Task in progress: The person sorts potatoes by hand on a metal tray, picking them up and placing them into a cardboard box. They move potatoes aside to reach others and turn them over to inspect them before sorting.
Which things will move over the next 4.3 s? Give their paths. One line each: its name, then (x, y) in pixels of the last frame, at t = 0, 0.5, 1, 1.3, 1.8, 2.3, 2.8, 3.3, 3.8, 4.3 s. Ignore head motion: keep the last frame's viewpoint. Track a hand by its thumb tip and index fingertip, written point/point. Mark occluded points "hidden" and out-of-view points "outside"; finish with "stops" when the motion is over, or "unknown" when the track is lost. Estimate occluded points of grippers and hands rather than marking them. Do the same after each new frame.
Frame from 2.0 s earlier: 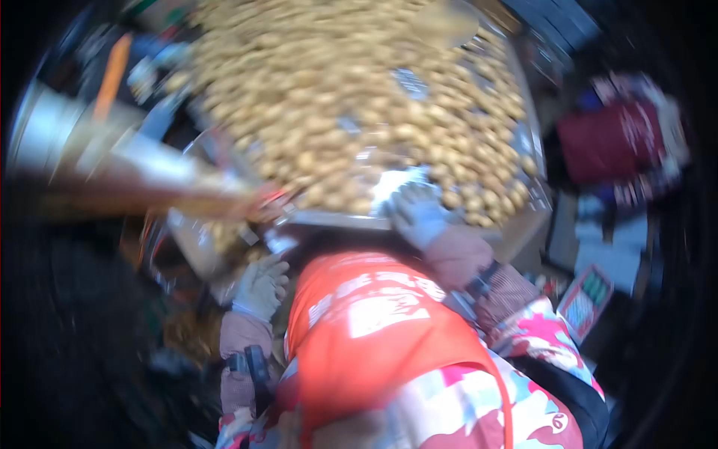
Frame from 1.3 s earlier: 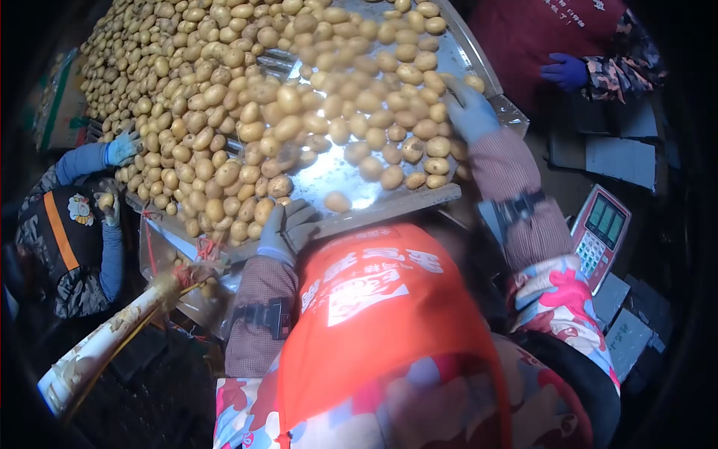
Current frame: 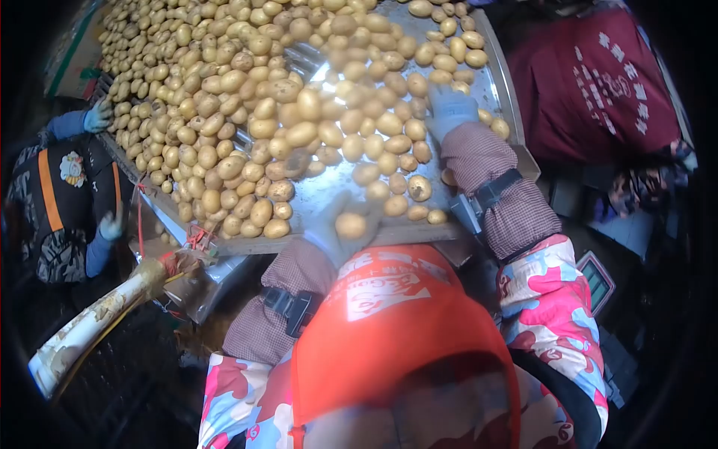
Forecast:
round yellow potato: (351, 226) (313, 241) hidden hidden hidden hidden hidden hidden hidden hidden
oval yellow potato: hidden hidden (301, 137) (280, 215) (263, 248) (190, 307) hidden hidden hidden hidden
round tan potato: hidden hidden (321, 225) (321, 225) (280, 221) hidden hidden hidden hidden hidden
oval yellow potato: hidden hidden hidden hidden hidden hidden (300, 175) (270, 265) (231, 314) hidden
knobbly yellow potato: hidden hidden hidden hidden hidden hidden hidden (290, 125) (224, 298) hidden
left hand: (351, 196)/(367, 193) (308, 204)/(323, 206) (186, 295)/(196, 281) (289, 220)/(284, 202) (275, 233)/(275, 211) (172, 308)/(178, 296) (288, 237)/(300, 215) (265, 243)/(274, 227) (211, 298)/(222, 283) (187, 349)/(185, 343)
right hand: (430, 107)/(433, 91) (376, 174)/(371, 160) (299, 121)/(300, 91) (271, 194)/(255, 175) (296, 220)/(280, 201) (390, 103)/(383, 85) (307, 182)/(302, 153) (279, 132)/(291, 114) (285, 232)/(254, 213) (293, 227)/(262, 214)

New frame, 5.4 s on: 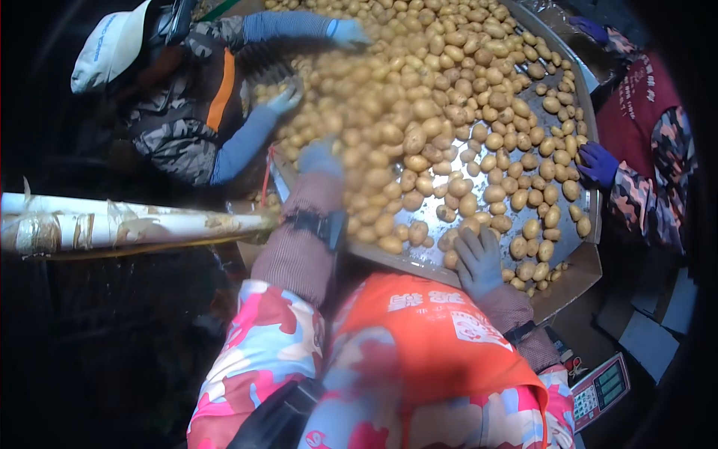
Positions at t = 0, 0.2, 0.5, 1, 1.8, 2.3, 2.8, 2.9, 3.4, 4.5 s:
large blemished potato: hidden (344, 185) (287, 202) (235, 241) hidden hidden hidden hidden hidden hidden
oval tan potato: hidden hidden hidden hidden hidden (443, 264) (443, 264) (443, 264) (443, 264) (325, 282)
left hand: (341, 152)/(335, 138) (353, 195)/(341, 164) (296, 218)/(289, 180) (244, 250)/(236, 216) (311, 270)/(318, 273) (393, 233)/(403, 241) (385, 225)/(400, 240) (384, 226)/(398, 240) (428, 238)/(429, 229) (316, 267)/(325, 265)
right hand: (463, 262)/(463, 241) (459, 265)/(455, 244) (424, 245)/(419, 221) (414, 242)/(415, 220) (453, 250)/(456, 237) (568, 218)/(571, 203) (565, 273)/(574, 248) (533, 254)/(540, 227) (531, 234)/(534, 225) (521, 216)/(524, 189)

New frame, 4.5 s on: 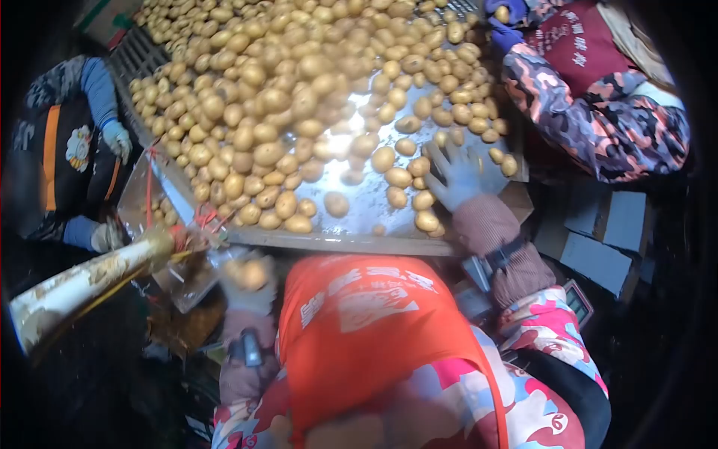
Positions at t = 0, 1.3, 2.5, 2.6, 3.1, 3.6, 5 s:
left hand: (239, 266)/(247, 260) (298, 195)/(323, 207) (243, 241)/(266, 240) (279, 225)/(297, 226) (349, 204)/(340, 181) (325, 193)/(351, 187) (262, 236)/(282, 231)
right hand: (433, 168)/(434, 141) (436, 145)/(436, 123) (438, 149)/(446, 129) (425, 165)/(430, 138) (427, 234)/(428, 209) (417, 190)/(408, 169) (305, 193)/(301, 172)

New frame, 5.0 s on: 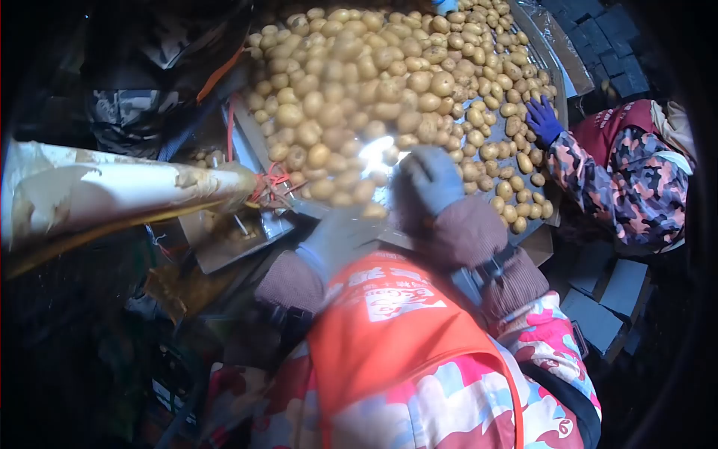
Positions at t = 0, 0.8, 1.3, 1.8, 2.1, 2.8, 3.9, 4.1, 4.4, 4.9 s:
dark-spotted potato: hidden hidden hidden (410, 195) (382, 214) hidden hidden hidden hidden hidden
left hand: (352, 209)/(368, 210) (349, 206)/(361, 212) (241, 224)/(259, 218) (408, 181)/(424, 180) (375, 196)/(393, 193) (219, 224)/(239, 223) (376, 189)/(386, 208) stops
right hand: (402, 180)/(402, 161) (393, 210)/(387, 188) (437, 134)/(441, 113) (451, 182)/(449, 172) (445, 156)/(465, 138) (415, 220)/(409, 200) (501, 176)/(510, 158) (496, 233)/(499, 214) (500, 231)/(503, 211) (506, 206)/(504, 189)

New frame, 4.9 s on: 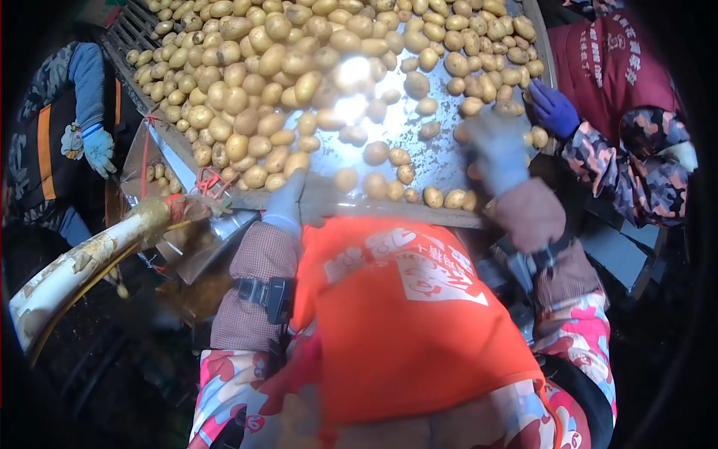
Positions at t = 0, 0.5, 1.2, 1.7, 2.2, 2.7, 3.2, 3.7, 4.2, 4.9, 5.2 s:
handful of small potatoes: hidden hidden hidden hidden (354, 176) (358, 198) (355, 204) (345, 205) (341, 199) (312, 187) (280, 218)
left hand: (300, 167)/(324, 183) (358, 136)/(359, 115) (364, 130)/(362, 115) (369, 133)/(366, 121) (348, 156)/(372, 168) (367, 177)/(385, 164) (340, 173)/(372, 175) (339, 183)/(359, 181) (339, 177)/(356, 166) (290, 168)/(314, 156) (257, 188)/(277, 172)
right hand: (468, 155)/(462, 134) (417, 196)/(413, 193) (411, 74)/(410, 60) (415, 99)/(410, 75) (403, 107)/(398, 94) (373, 213)/(361, 174) (402, 159)/(389, 134) (409, 176)/(401, 150) (362, 185)/(343, 153) (340, 103)/(339, 86) (282, 203)/(257, 187)

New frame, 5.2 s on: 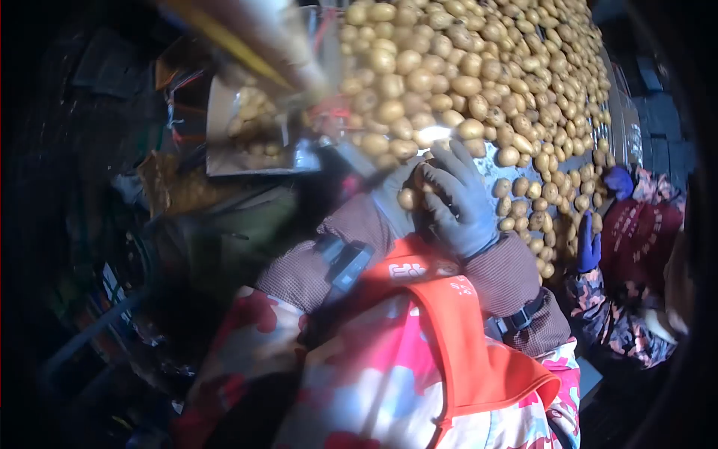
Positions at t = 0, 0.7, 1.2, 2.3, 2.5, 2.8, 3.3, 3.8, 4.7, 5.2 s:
handful of small potatoes: (417, 198) (198, 263) hidden hidden hidden hidden hidden hidden hidden hidden
oblong tan potato: hidden hidden hidden (386, 185) (368, 183) (253, 217) (179, 104) hidden hidden hidden
left hand: (412, 159)/(437, 163) (195, 258)/(203, 249) (489, 156)/(491, 134) (389, 173)/(397, 165) (364, 167)/(372, 162) (254, 195)/(270, 189) (184, 143)/(195, 132) (145, 143)/(157, 138) (443, 185)/(441, 205) (431, 177)/(432, 199)
right hand: (440, 189)/(438, 162) (295, 257)/(273, 242) (484, 268)/(499, 247) (493, 104)/(501, 83) (488, 155)/(488, 132) (455, 186)/(445, 172) (378, 207)/(364, 178) (450, 233)/(451, 216) (506, 274)/(513, 265) (537, 227)/(549, 225)

